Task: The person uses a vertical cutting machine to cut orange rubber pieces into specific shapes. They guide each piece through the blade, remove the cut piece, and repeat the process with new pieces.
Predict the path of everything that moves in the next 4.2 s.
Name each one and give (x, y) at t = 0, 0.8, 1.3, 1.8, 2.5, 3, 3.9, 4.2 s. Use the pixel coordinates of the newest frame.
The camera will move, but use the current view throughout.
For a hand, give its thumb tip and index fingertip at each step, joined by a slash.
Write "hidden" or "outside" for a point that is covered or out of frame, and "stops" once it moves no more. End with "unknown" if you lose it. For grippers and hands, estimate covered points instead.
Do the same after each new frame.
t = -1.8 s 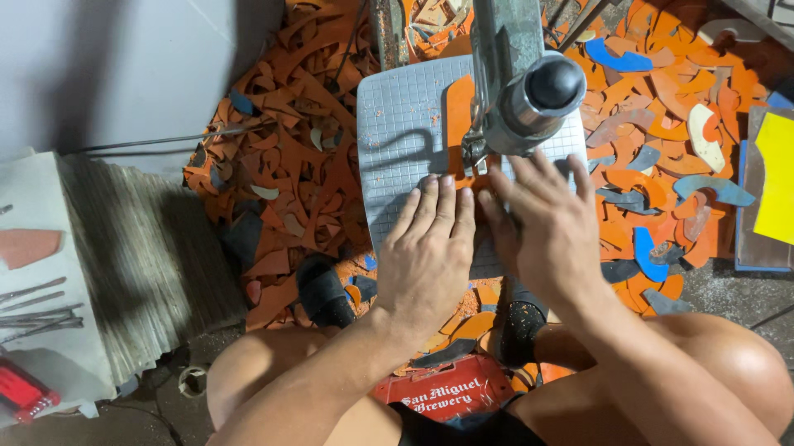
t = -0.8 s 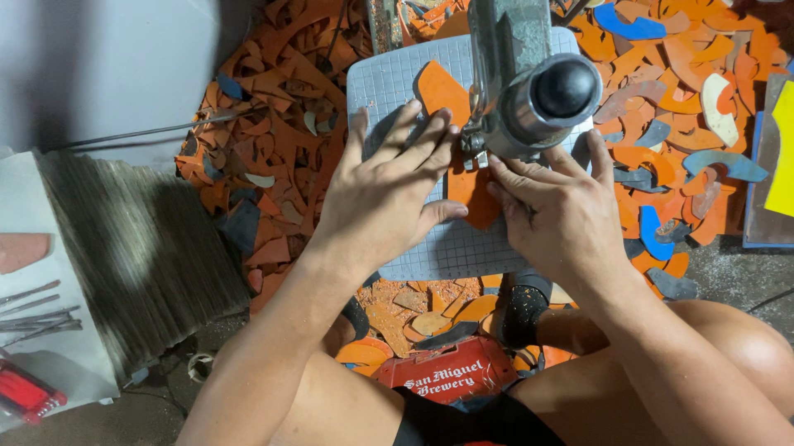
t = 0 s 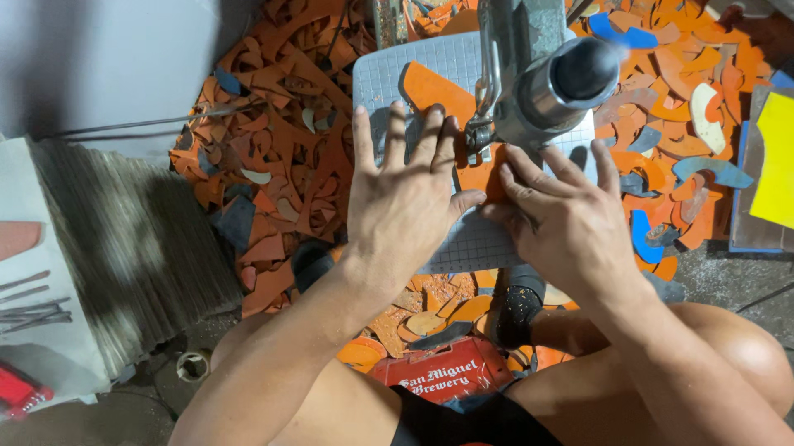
curved orange rubber piece: (463, 124) (459, 121) (452, 116) (448, 114) (448, 110) (448, 105) hidden hidden
left hand: (481, 194)/(444, 129) (439, 169)/(438, 121) (452, 173)/(433, 117) (432, 160)/(427, 111) (434, 158)/(426, 104) (431, 157)/(424, 101) (322, 138)/(328, 112) (233, 164)/(204, 122)
right hand: (501, 213)/(502, 173) (524, 188)/(498, 152) (537, 179)/(499, 154) (517, 158)/(503, 141) (519, 150)/(506, 131) (534, 147)/(512, 134) (591, 90)/(591, 69) (670, 97)/(661, 75)

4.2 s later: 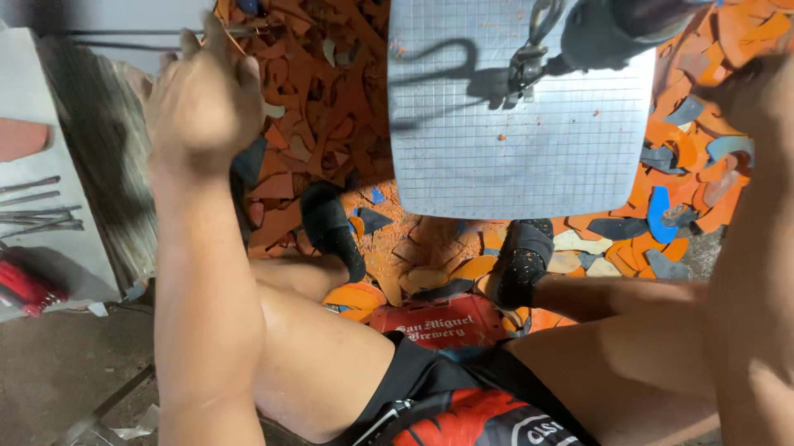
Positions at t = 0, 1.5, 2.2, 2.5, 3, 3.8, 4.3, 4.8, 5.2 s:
left hand: (241, 62)/(209, 7) (243, 267)/(201, 195) (260, 258)/(233, 198) (303, 217)/(279, 156) (225, 164)/(211, 125) (322, 270)/(324, 273) (321, 248)/(271, 255) (306, 234)/(289, 241) (358, 231)/(308, 239)
right hand: (729, 48)/(725, 20) (399, 295)/(385, 273) (451, 248)/(443, 237) (488, 232)/(480, 226) (443, 226)/(427, 201) (441, 256)/(431, 227) (438, 287)/(429, 260) (430, 286)/(426, 267) (427, 285)/(422, 271)

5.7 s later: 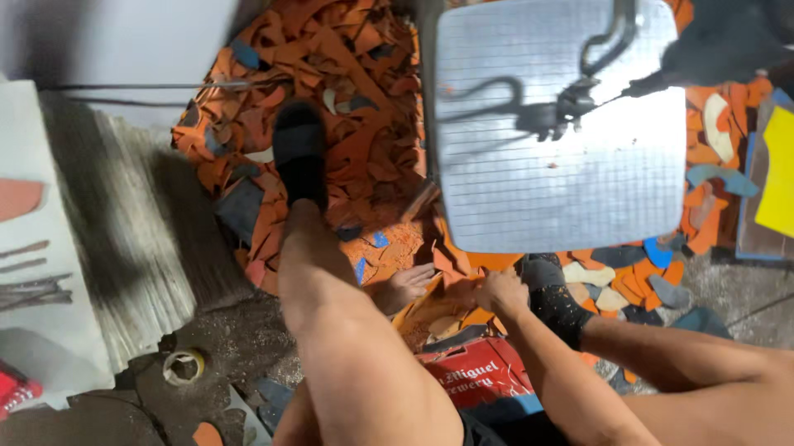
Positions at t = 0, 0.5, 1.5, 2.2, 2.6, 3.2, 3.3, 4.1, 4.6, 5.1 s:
curved orange rubber piece: hidden hidden (499, 269) hidden hidden (564, 198) (557, 184) (553, 153) (559, 148) (565, 144)
left hand: (359, 302)/(332, 294) (164, 366)/(146, 345) (502, 285)/(465, 276) (479, 289)/(441, 286) (524, 249)/(513, 229) (534, 243)/(522, 183) (531, 218)/(523, 162) (526, 175)/(515, 121) (537, 170)/(514, 124) (546, 169)/(517, 124)
right hand: (472, 286)/(487, 277) (474, 260)/(486, 256) (563, 290)/(553, 283) (438, 334)/(438, 319) (519, 341)/(505, 319) (627, 222)/(624, 193) (617, 215)/(615, 186) (604, 197)/(602, 167) (618, 182)/(610, 157) (626, 156)/(616, 134)

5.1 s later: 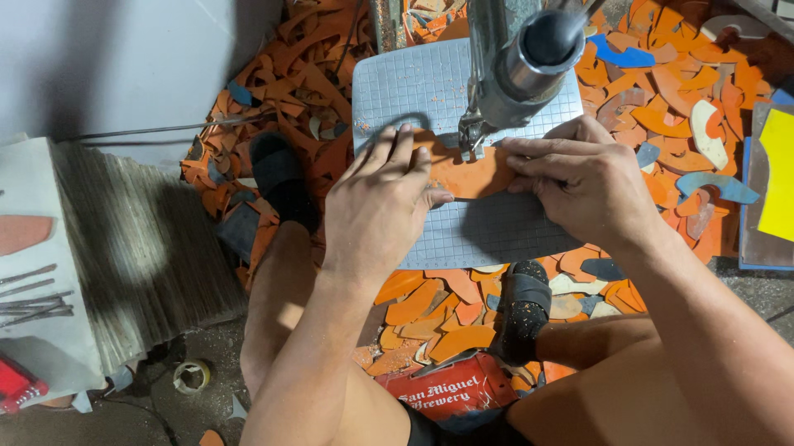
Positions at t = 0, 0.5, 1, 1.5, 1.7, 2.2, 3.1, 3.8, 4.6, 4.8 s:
curved orange rubber piece: (468, 173) (475, 173) (474, 175) (468, 175) (469, 181) (465, 179) (465, 173) (466, 163) (461, 147) (460, 143)
left hand: (449, 197)/(423, 159) (466, 202)/(426, 166) (470, 202)/(428, 172) (460, 204)/(434, 173) (437, 217)/(435, 178) (441, 219)/(435, 184) (467, 220)/(450, 192) (454, 231)/(459, 201) (470, 225)/(475, 193) (474, 220)/(477, 190)
right hand: (528, 180)/(512, 162) (532, 166)/(528, 142) (542, 150)/(529, 140) (493, 210)/(490, 167) (497, 201)/(498, 157) (498, 188)/(494, 150) (502, 162)/(494, 141) (494, 176)/(500, 158) (502, 178)/(499, 152) (501, 175)/(498, 147)

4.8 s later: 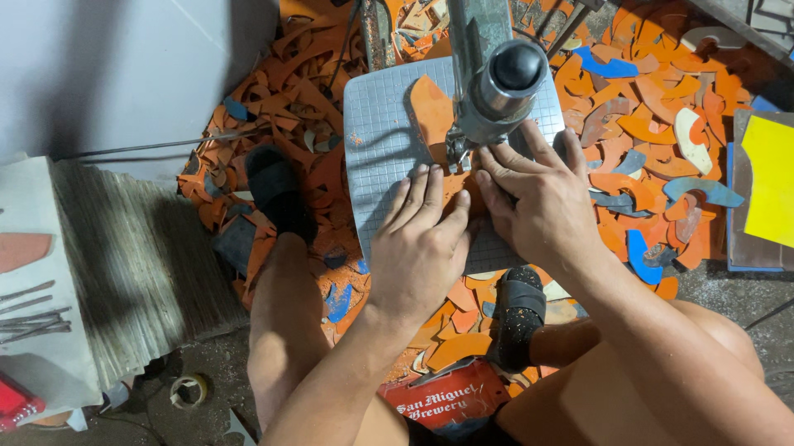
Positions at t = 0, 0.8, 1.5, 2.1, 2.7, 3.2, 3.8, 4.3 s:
curved orange rubber piece: (444, 150) (439, 138) (442, 134) (440, 126) (435, 127) (431, 125) (429, 120) (430, 117)
left hand: (460, 222)/(462, 194) (458, 214)/(462, 206) (451, 216)/(444, 158) (455, 198)/(441, 150) (447, 184)/(438, 142) (443, 178)/(435, 137) (442, 173)/(429, 128) (439, 170)/(426, 127)
right hand: (484, 179)/(481, 153) (484, 166)/(482, 157) (475, 208)/(481, 177) (484, 198)/(479, 164) (489, 188)/(483, 155) (483, 183)/(483, 155) (487, 171)/(480, 154) (489, 163)/(478, 151)

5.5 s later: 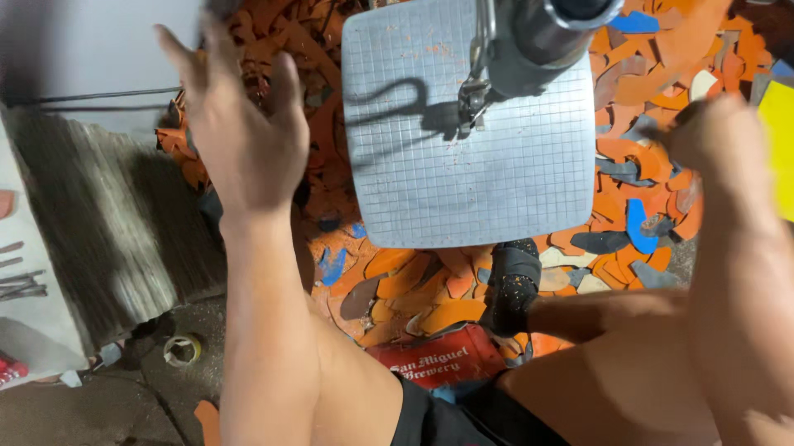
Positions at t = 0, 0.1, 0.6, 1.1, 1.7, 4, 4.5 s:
curved orange rubber piece with yellowish end: hidden hidden hidden (594, 291) (472, 192) (448, 174) (451, 154)
left hand: (280, 67)/(215, 21) (309, 92)/(267, 60) (335, 119)/(307, 101) (375, 127)/(353, 116) (409, 177)/(400, 151) (429, 13)/outside (416, 179)/(417, 144)
right hand: (629, 135)/(676, 130) (568, 177)/(602, 168) (449, 229)/(454, 214) (560, 300)/(551, 291) (526, 223)/(515, 196) (517, 13)/(524, 15) (524, 179)/(506, 153)

